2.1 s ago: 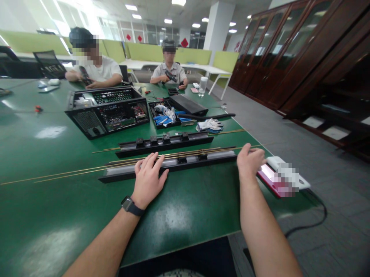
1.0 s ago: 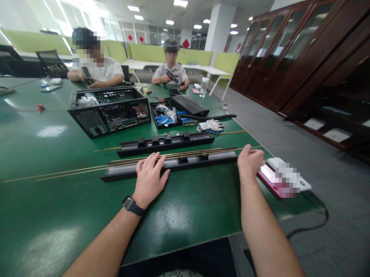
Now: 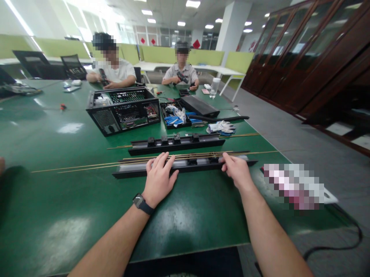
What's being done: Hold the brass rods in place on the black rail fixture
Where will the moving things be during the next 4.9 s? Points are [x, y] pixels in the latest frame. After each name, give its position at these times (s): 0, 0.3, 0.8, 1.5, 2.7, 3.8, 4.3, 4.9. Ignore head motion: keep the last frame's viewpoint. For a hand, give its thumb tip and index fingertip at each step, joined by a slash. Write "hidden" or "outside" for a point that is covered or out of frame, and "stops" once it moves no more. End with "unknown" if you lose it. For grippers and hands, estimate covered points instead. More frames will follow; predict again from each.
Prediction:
long thin brass rod: [175, 159] [175, 159] [179, 159] [185, 158] hidden [168, 160] [165, 161] [161, 161]
right hand: [223, 153]/[222, 161] [223, 152]/[224, 157] [235, 151]/[237, 156] [236, 153]/[238, 156] unknown

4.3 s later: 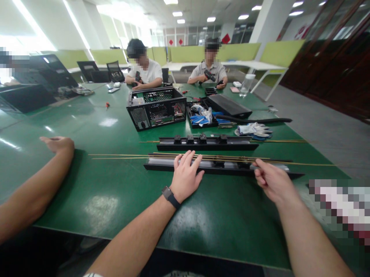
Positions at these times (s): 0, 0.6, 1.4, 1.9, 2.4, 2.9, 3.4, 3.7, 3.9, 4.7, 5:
right hand: [255, 158]/[254, 164] [253, 158]/[253, 164] [256, 158]/[254, 164] [265, 158]/[264, 163] [266, 159]/[264, 163] [254, 157]/[253, 164] [265, 157]/[265, 164] [269, 157]/[269, 164] [263, 158]/[262, 164] [271, 158]/[271, 164] [260, 158]/[259, 164]

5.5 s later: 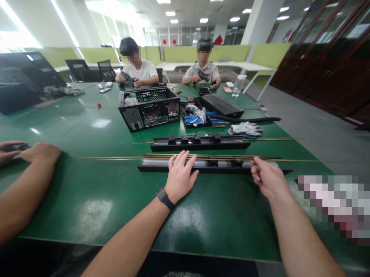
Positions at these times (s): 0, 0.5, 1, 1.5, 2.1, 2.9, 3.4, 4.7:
long thin brass rod: [186, 158] [192, 159] [197, 159] [198, 159] [203, 159] [208, 159] [205, 159] [194, 159]
right hand: [254, 156]/[253, 162] [255, 156]/[254, 161] [257, 157]/[256, 162] [260, 156]/[260, 161] [262, 157]/[262, 162] [263, 156]/[262, 162] [257, 155]/[256, 162] [251, 156]/[249, 162]

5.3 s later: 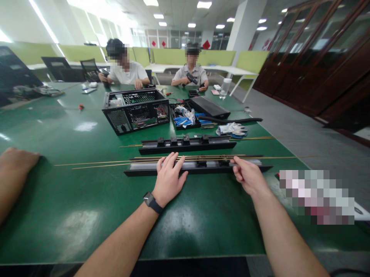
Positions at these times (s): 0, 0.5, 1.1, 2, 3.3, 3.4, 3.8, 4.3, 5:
long thin brass rod: [179, 160] [172, 161] [170, 161] [167, 161] [168, 161] [168, 161] [168, 162] [166, 161] [163, 161]

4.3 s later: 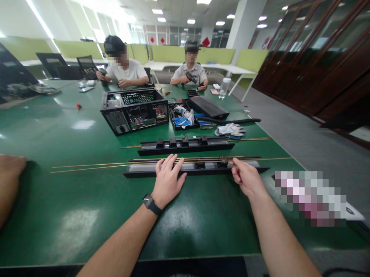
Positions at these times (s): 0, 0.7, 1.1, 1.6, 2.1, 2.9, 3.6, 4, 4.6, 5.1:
long thin brass rod: [165, 162] [162, 162] [161, 162] [161, 161] [159, 161] [155, 162] stops

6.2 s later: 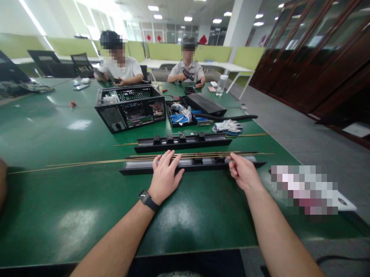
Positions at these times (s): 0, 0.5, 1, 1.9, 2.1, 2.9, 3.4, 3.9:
long thin brass rod: [148, 159] [154, 159] [149, 160] [152, 159] [152, 159] [159, 158] [163, 158] [165, 159]
right hand: [229, 152]/[228, 158] [237, 152]/[236, 156] [229, 152]/[229, 158] [233, 150]/[232, 157] [231, 151]/[231, 158] [235, 150]/[235, 157] stops

